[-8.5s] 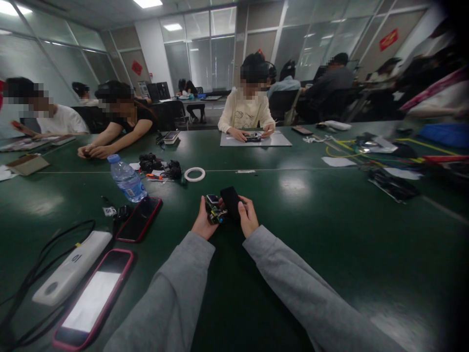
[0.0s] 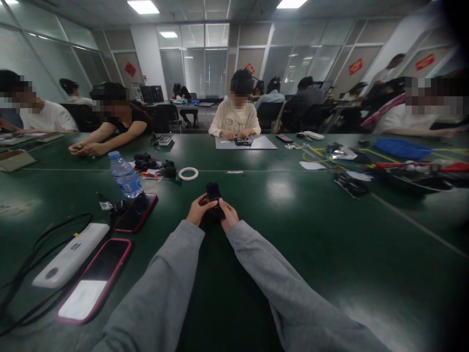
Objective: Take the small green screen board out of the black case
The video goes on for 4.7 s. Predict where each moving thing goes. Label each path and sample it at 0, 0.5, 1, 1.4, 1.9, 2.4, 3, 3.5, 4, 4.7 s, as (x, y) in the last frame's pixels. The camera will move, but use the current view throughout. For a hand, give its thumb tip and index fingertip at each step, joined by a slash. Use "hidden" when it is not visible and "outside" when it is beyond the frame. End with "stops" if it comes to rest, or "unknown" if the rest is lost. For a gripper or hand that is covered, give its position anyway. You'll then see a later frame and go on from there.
left hand: (215, 203)/(213, 194) (214, 209)/(210, 195) (214, 210)/(211, 196) (213, 206)/(209, 193) (214, 205)/(209, 195) (216, 204)/(210, 198) (213, 202)/(205, 196) (209, 198)/(206, 194) stops
right hand: (219, 200)/(217, 199) (218, 205)/(218, 201) (219, 207)/(218, 202) (220, 206)/(218, 199) (221, 203)/(219, 198) (221, 201)/(219, 200) (212, 209)/(222, 191) (213, 207)/(223, 193) (209, 211)/(218, 198) (210, 211)/(218, 196)

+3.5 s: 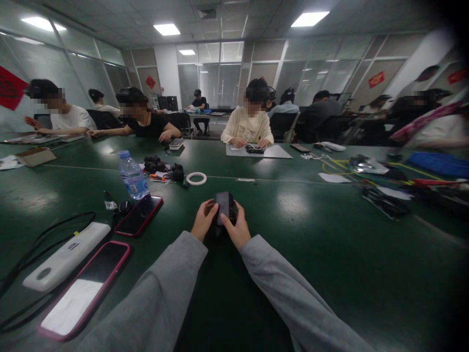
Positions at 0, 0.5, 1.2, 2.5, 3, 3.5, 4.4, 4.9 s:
black case: (224, 209) (221, 212) (217, 211) (231, 206) (225, 211) (231, 205) (303, 202) (367, 222)
left hand: (218, 205)/(215, 201) (213, 203)/(220, 205) (214, 203)/(218, 203) (200, 196)/(213, 199) (204, 199)/(219, 201) (203, 199)/(215, 200) stops
right hand: (222, 216)/(233, 202) (217, 220)/(228, 206) (218, 220)/(227, 204) (232, 208)/(240, 198) (236, 207)/(233, 197) (230, 209)/(233, 202) (306, 205)/(321, 198) (363, 220)/(386, 218)

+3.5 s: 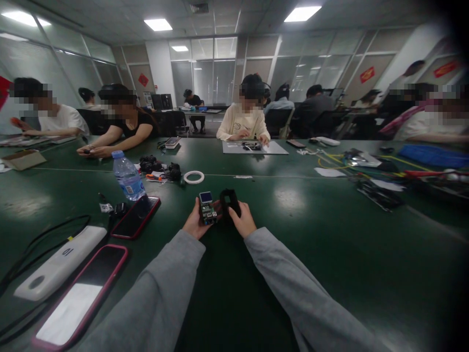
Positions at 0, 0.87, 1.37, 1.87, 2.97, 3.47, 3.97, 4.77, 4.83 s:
small green circuit board with screen: (207, 207) (205, 208) (205, 209) (206, 208) (213, 211) (214, 212) (215, 211) (222, 210) (222, 208)
black case: (229, 204) (302, 198) (364, 215) stops
left hand: (201, 199)/(213, 199) (197, 199)/(210, 197) (198, 197)/(212, 197) (198, 197)/(211, 197) (205, 198)/(221, 205) (206, 199)/(217, 203) (207, 198)/(217, 200) (215, 206)/(211, 195) (217, 206)/(212, 195)
right hand: (229, 208)/(232, 201) (303, 200)/(318, 192) (359, 213)/(380, 210) (310, 218)/(323, 201) (211, 229)/(216, 207) (211, 229)/(215, 208) (216, 225)/(218, 205) (217, 222)/(226, 203) (217, 222)/(227, 203)

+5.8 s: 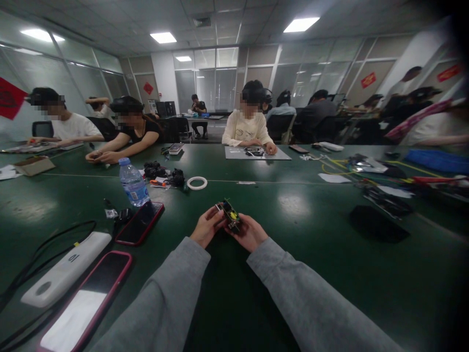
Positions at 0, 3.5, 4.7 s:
black case: (378, 224) (364, 218) (232, 222)
left hand: (222, 213)/(223, 205) (212, 206)/(219, 204) (223, 212)/(221, 202)
right hand: (239, 215)/(231, 216) (355, 216)/(377, 215) (230, 230)/(231, 219)

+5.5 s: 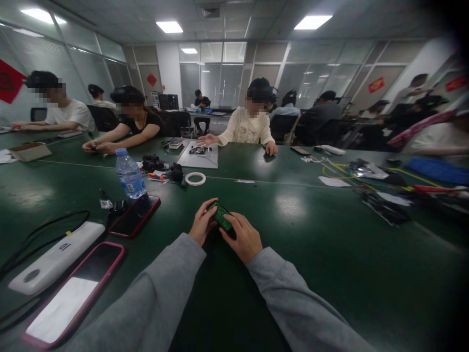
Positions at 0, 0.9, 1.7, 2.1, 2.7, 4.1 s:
black case: (224, 220) (228, 212) (227, 212) (228, 213) (228, 211) (227, 216)
left hand: (217, 208)/(216, 200) (225, 217)/(221, 205) (225, 216)/(221, 205) (225, 217)/(222, 206) (224, 214)/(220, 204) (217, 201)/(229, 204)
right hand: (224, 228)/(224, 217) (237, 210)/(232, 211) (235, 217)/(231, 210) (235, 217)/(231, 210) (235, 217)/(231, 211) (224, 226)/(229, 209)

